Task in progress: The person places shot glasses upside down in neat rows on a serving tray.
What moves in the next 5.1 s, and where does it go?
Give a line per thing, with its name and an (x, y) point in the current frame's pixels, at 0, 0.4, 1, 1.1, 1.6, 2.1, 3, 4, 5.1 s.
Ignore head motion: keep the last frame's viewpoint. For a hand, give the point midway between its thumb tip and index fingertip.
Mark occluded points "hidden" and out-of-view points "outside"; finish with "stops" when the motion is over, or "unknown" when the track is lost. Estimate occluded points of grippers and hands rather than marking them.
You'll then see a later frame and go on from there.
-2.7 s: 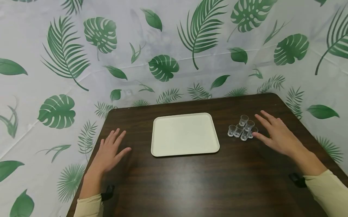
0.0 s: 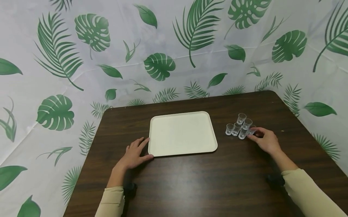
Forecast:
clear shot glass: (251, 130) (259, 126) (241, 115) (235, 115) (207, 116) (179, 127) (159, 129) stops
right hand: (251, 132) (259, 128) (244, 116) (238, 116) (207, 115) (178, 124) (159, 126) (165, 121) (247, 113)

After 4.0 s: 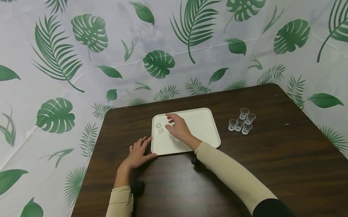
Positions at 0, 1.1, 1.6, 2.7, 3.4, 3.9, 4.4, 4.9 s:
clear shot glass: (250, 118) (250, 118) (250, 118) (250, 118) (256, 117) (259, 106) (245, 104) (218, 110)
right hand: (167, 120) (249, 108) (260, 116) (250, 120) (257, 118) (262, 109) (248, 102) (221, 106)

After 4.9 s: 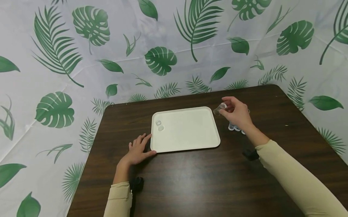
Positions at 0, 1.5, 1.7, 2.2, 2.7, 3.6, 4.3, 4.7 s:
clear shot glass: (220, 109) (169, 126) (168, 126) stops
right hand: (222, 105) (170, 124) (169, 123) (169, 122) (168, 123) (190, 118) (240, 117) (243, 122)

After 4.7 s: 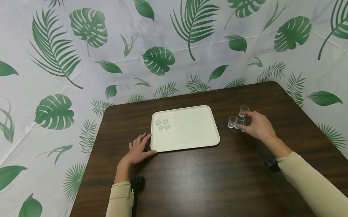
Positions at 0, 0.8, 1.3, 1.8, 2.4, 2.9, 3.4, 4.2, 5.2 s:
clear shot glass: (239, 122) (239, 121) (241, 117) (242, 111) (218, 112) (195, 119) (182, 123) (175, 123) (172, 123)
right hand: (241, 119) (239, 123) (240, 119) (242, 112) (220, 113) (197, 118) (182, 120) (175, 122) (173, 120)

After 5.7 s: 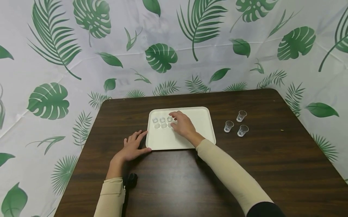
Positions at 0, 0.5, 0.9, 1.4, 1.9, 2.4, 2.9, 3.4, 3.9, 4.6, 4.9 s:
clear shot glass: (241, 116) (241, 116) (241, 116) (241, 116) (241, 116) (240, 117) (241, 117) (246, 114) (241, 106) (218, 105) (208, 111)
right hand: (172, 119) (182, 114) (212, 104) (249, 107) (246, 117) (240, 117) (241, 117) (246, 114) (243, 106) (219, 105) (210, 108)

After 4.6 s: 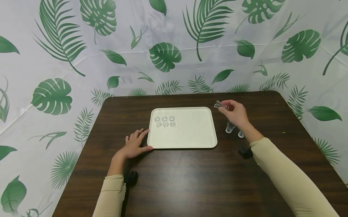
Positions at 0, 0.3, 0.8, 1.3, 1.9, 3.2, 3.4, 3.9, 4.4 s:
clear shot glass: (221, 105) (211, 111) (198, 120) (189, 122) (182, 121) stops
right hand: (222, 106) (213, 109) (199, 117) (190, 119) (184, 118) (185, 115) (188, 113) (203, 110) (226, 122)

